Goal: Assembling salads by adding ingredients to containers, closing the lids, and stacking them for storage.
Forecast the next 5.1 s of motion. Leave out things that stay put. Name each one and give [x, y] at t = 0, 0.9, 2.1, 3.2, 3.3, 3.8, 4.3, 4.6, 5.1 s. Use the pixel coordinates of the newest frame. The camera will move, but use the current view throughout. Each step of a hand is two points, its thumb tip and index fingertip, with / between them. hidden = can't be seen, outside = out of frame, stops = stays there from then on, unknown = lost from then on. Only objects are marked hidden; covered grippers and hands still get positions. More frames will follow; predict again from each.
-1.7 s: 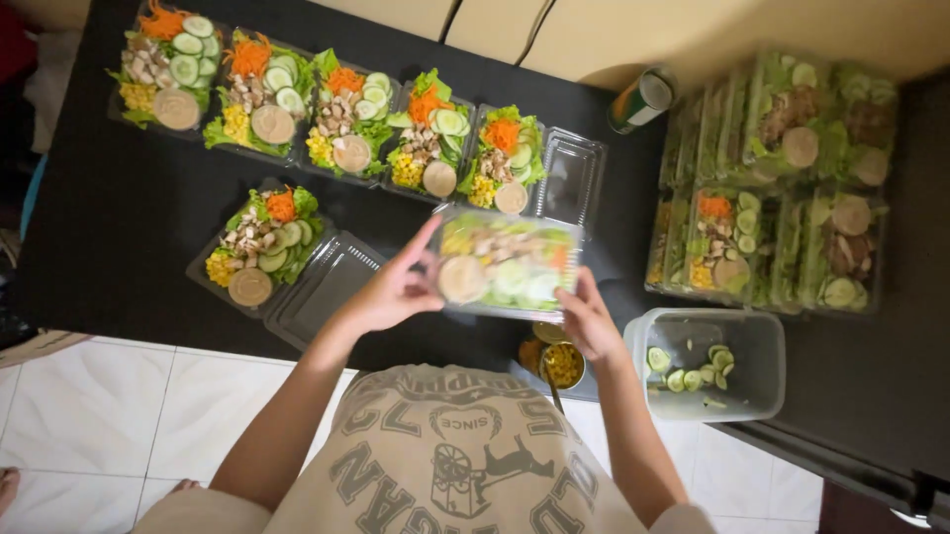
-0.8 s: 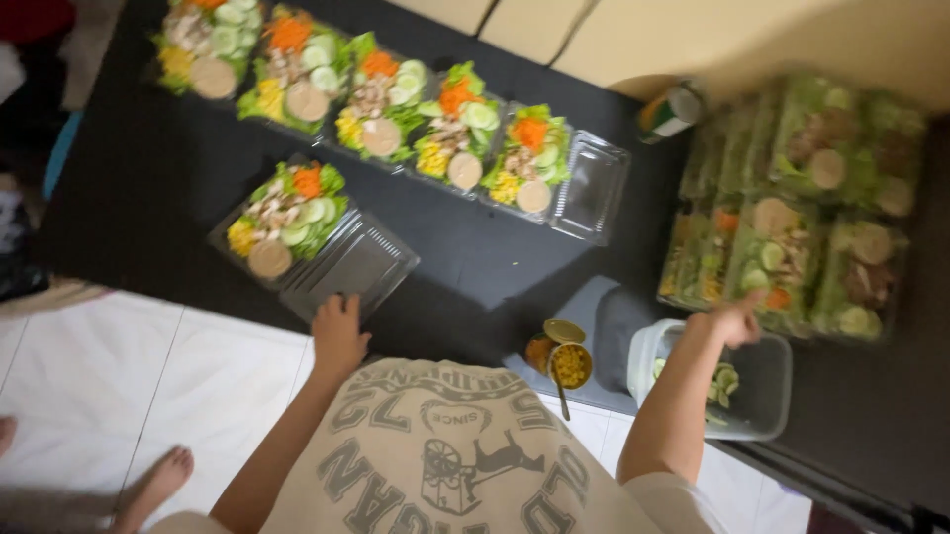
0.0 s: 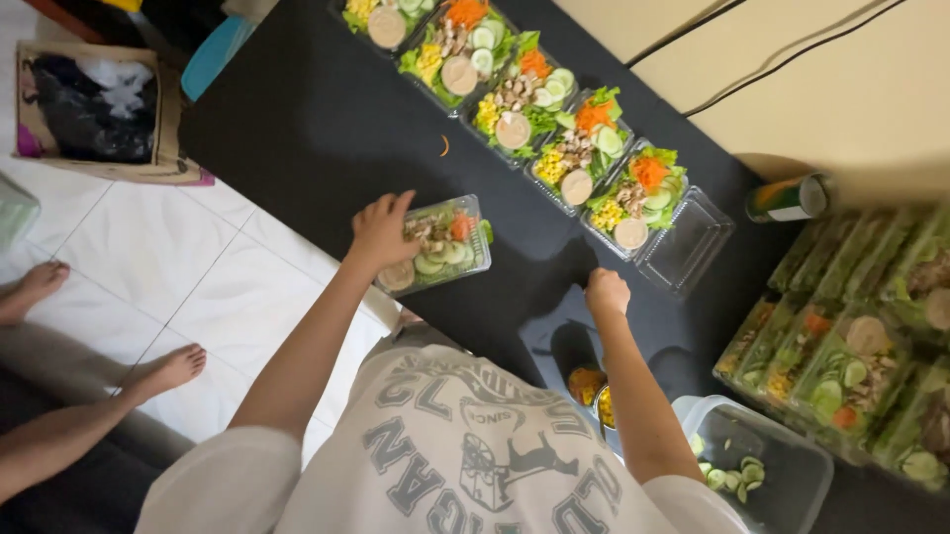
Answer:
clear clamshell salad box: [430, 245] [466, 274] [467, 286] [470, 284] [471, 287] [471, 296] [490, 300] [495, 292] [628, 279]
left hand: [411, 241]/[405, 192] [455, 154]/[450, 152] [542, 280]/[551, 276] [498, 255]/[493, 242] [483, 258]/[484, 247] [436, 254]/[445, 247] [445, 318]/[468, 253] [447, 314]/[470, 241] [600, 249]/[602, 181]
right hand: [589, 292]/[594, 286] [725, 403]/[736, 397] [573, 351]/[581, 317] [526, 263]/[527, 240] [526, 267]/[526, 246] [531, 275]/[529, 268] [529, 347]/[557, 291] [532, 344]/[563, 278] [664, 366]/[721, 324]

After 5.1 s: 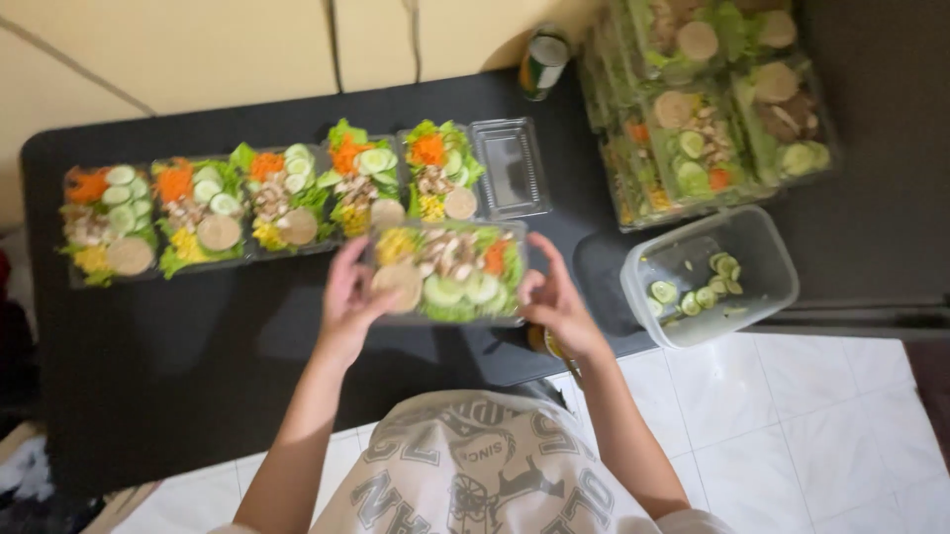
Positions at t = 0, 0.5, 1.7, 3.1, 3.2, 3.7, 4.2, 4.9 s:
clear clamshell salad box: [447, 273] [682, 185] [663, 215] [713, 134] stops
clear clamshell salad box: [441, 175] [441, 175] [441, 175] [453, 215] [449, 206] [446, 218] [454, 215] [413, 364]
tall green can: [542, 64] [542, 64] [542, 64] [542, 64] [542, 64] [547, 109] [589, 266] [597, 287]
left hand: [386, 289]/[341, 238] [558, 234]/[543, 181] [582, 140]/[577, 145] [529, 254]/[519, 249] [500, 246]/[478, 246] [446, 249]/[404, 256] [456, 245]/[428, 258] [369, 381]/[353, 357]
right hand: [516, 318]/[525, 246] [708, 228]/[717, 220] [726, 190]/[719, 173] [578, 113]/[595, 96] [544, 89]/[558, 64] [539, 113]/[545, 72] [571, 287]/[582, 252] [436, 348]/[443, 316]

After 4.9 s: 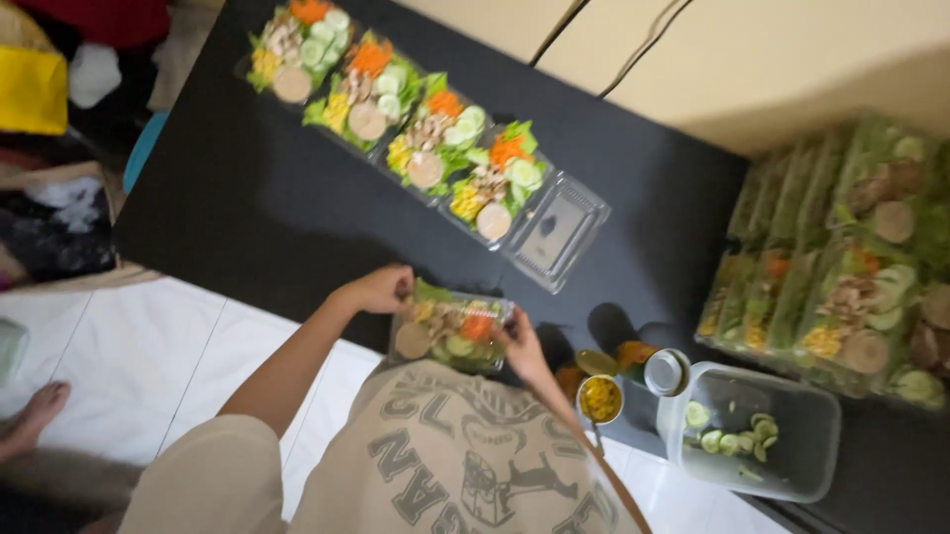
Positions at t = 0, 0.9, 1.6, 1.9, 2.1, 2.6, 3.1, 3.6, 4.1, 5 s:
clear clamshell salad box: [453, 329] [445, 334] [445, 335] [443, 335] [442, 335] [442, 331] [438, 310] [642, 203] [704, 184] [708, 183]
left hand: [414, 319]/[412, 291] [445, 310]/[423, 310] [440, 302]/[429, 289] [416, 293]/[414, 291] [407, 296]/[411, 283] [396, 366]/[413, 291] [381, 338]/[407, 258] [545, 229]/[547, 192] [540, 186]/[538, 190] [474, 184]/[450, 178]
right hand: [489, 331]/[509, 307] [504, 316]/[490, 330] [497, 305]/[504, 301] [497, 308]/[499, 308] [496, 310]/[497, 308] [476, 378]/[490, 306] [468, 362]/[497, 294] [656, 241]/[671, 247] [688, 202]/[690, 240] [507, 218]/[504, 206]

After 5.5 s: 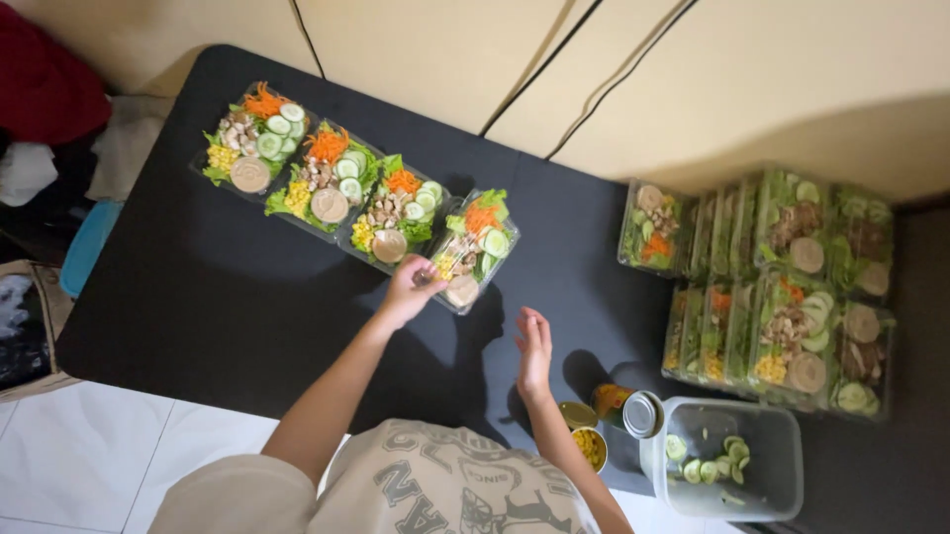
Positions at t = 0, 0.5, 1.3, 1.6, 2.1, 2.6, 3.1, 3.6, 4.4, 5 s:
clear clamshell salad box: [471, 249] [437, 385] [438, 387] [434, 392] [421, 405] [432, 402] [435, 397] [437, 392] [432, 397] [432, 400]
left hand: [445, 284]/[431, 274] [398, 373]/[397, 357] [368, 397]/[373, 402] [365, 396]/[375, 402] [350, 389]/[362, 398] [421, 377]/[441, 367] [443, 359]/[448, 363] [443, 364]/[441, 370] [423, 414]/[437, 375] [431, 388]/[441, 367]
right hand: [530, 317]/[524, 310] [521, 385]/[517, 384] [434, 452]/[427, 435] [396, 460]/[391, 436] [421, 462]/[409, 445] [502, 429]/[493, 421] [491, 405]/[494, 392] [497, 400]/[512, 382] [492, 400]/[495, 382] [494, 380]/[495, 377]

